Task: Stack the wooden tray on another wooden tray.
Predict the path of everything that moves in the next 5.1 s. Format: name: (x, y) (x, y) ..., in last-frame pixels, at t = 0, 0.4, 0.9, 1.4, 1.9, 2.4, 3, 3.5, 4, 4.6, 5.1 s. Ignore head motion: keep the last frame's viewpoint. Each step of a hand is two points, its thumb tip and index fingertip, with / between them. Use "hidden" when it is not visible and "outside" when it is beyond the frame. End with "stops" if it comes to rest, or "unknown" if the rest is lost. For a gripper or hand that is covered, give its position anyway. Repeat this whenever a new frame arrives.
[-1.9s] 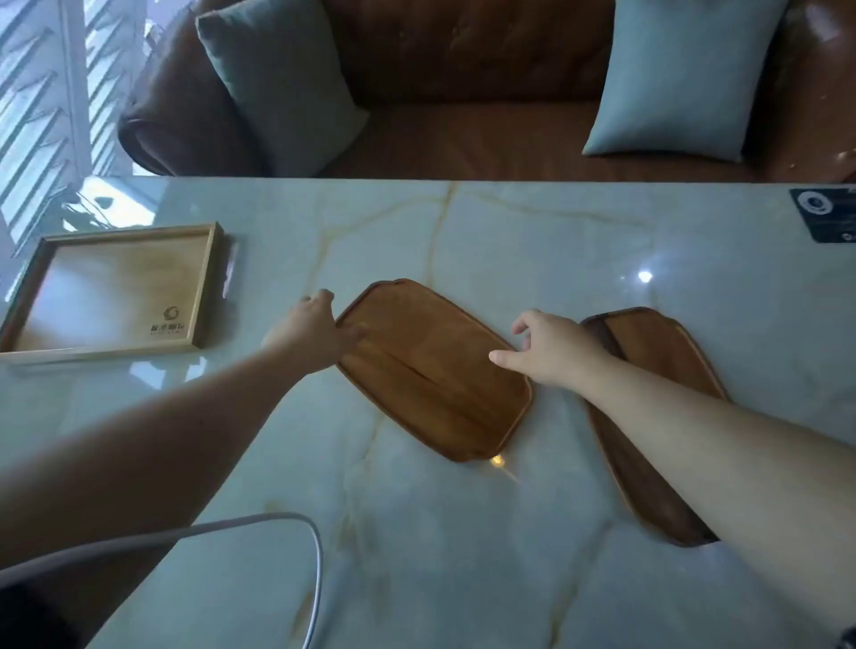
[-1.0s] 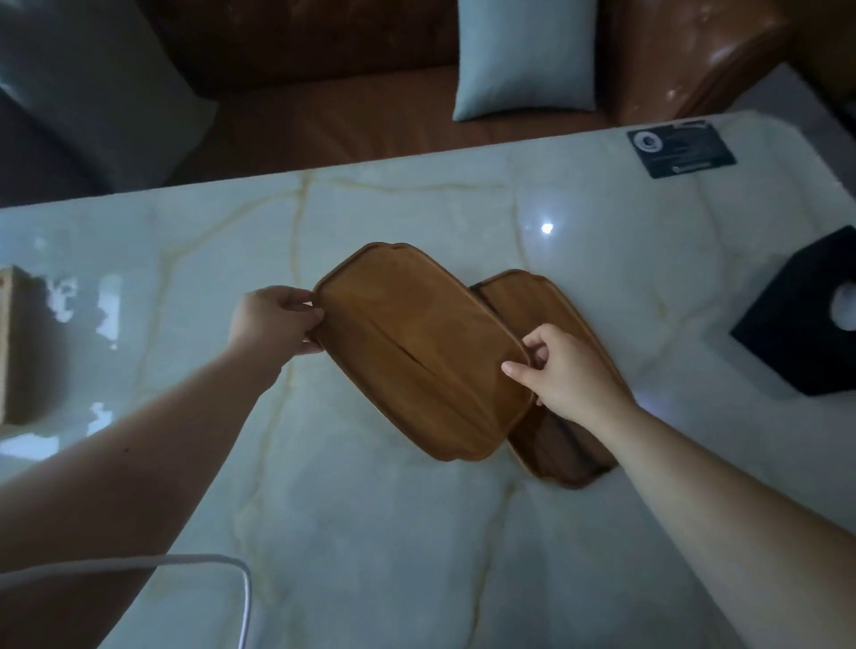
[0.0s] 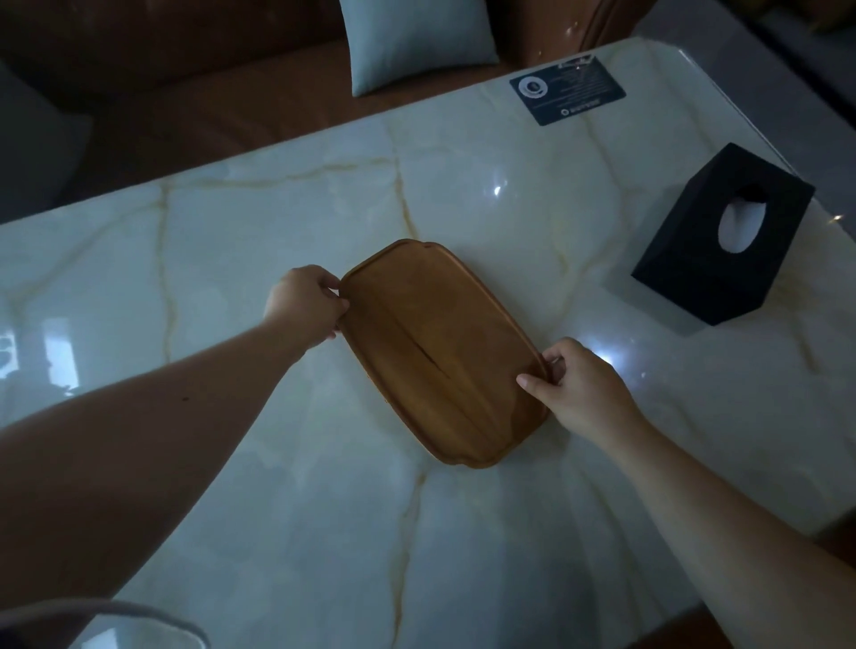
brown wooden tray with scalloped corners: (444, 353) (445, 356) (443, 356) (456, 351) (454, 351) (382, 372) (34, 527) outside outside outside outside
left hand: (340, 302)/(340, 289) (339, 304)/(334, 291) (369, 268)/(355, 273) (348, 322)/(337, 343) (345, 350)/(337, 354) (267, 381)/(264, 378) outside outside outside outside outside
right hand: (518, 378)/(540, 363) (519, 375)/(541, 350) (528, 421)/(526, 440) (562, 357)/(566, 380) (552, 328)/(562, 344) (492, 334)/(492, 334) (219, 427)/(225, 415) outside outside outside outside

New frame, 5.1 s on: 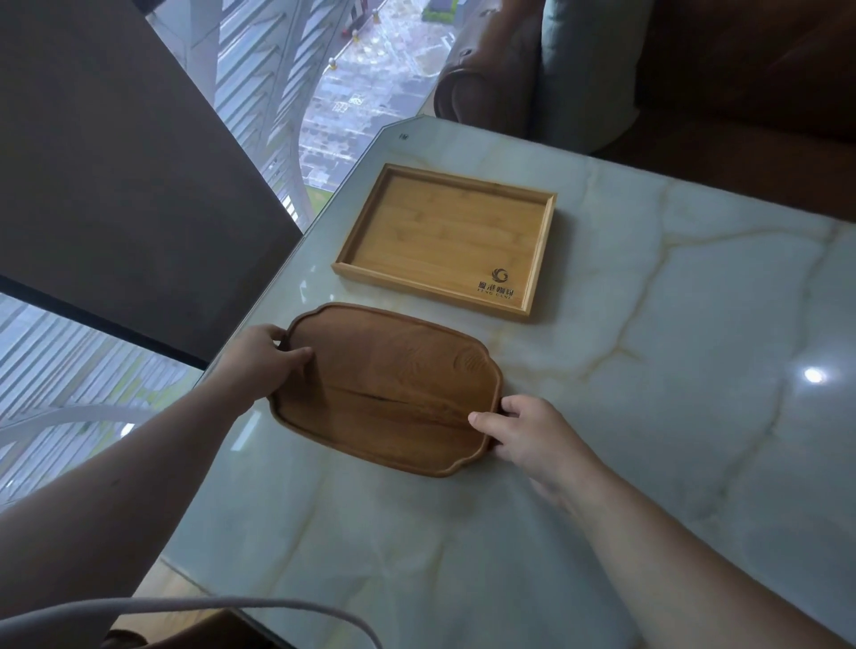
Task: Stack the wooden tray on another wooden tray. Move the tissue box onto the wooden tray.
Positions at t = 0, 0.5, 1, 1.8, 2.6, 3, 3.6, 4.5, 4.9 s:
brown wooden tray with scalloped corners: (385, 388) (398, 374) stops
black tissue box: outside outside outside outside outside outside outside outside (633, 325)
left hand: (311, 348)/(289, 339) (589, 388)/(575, 298) outside outside outside outside outside outside (623, 359)/(660, 232)
right hand: (464, 418)/(473, 432) (693, 455)/(715, 348) outside outside outside outside outside outside (717, 398)/(726, 262)

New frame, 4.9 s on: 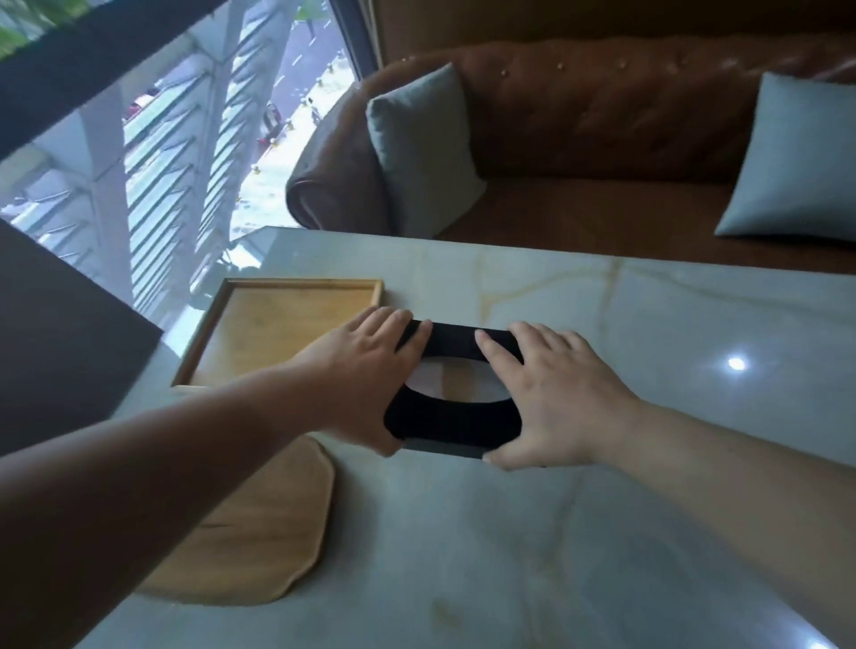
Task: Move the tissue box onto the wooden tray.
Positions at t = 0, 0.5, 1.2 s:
black tissue box: (455, 388) (279, 331) (266, 334)
left hand: (404, 437)/(421, 312) (240, 380)/(257, 271) (224, 376)/(259, 281)
right hand: (483, 457)/(479, 328) (314, 371)/(299, 277) (286, 373)/(289, 289)

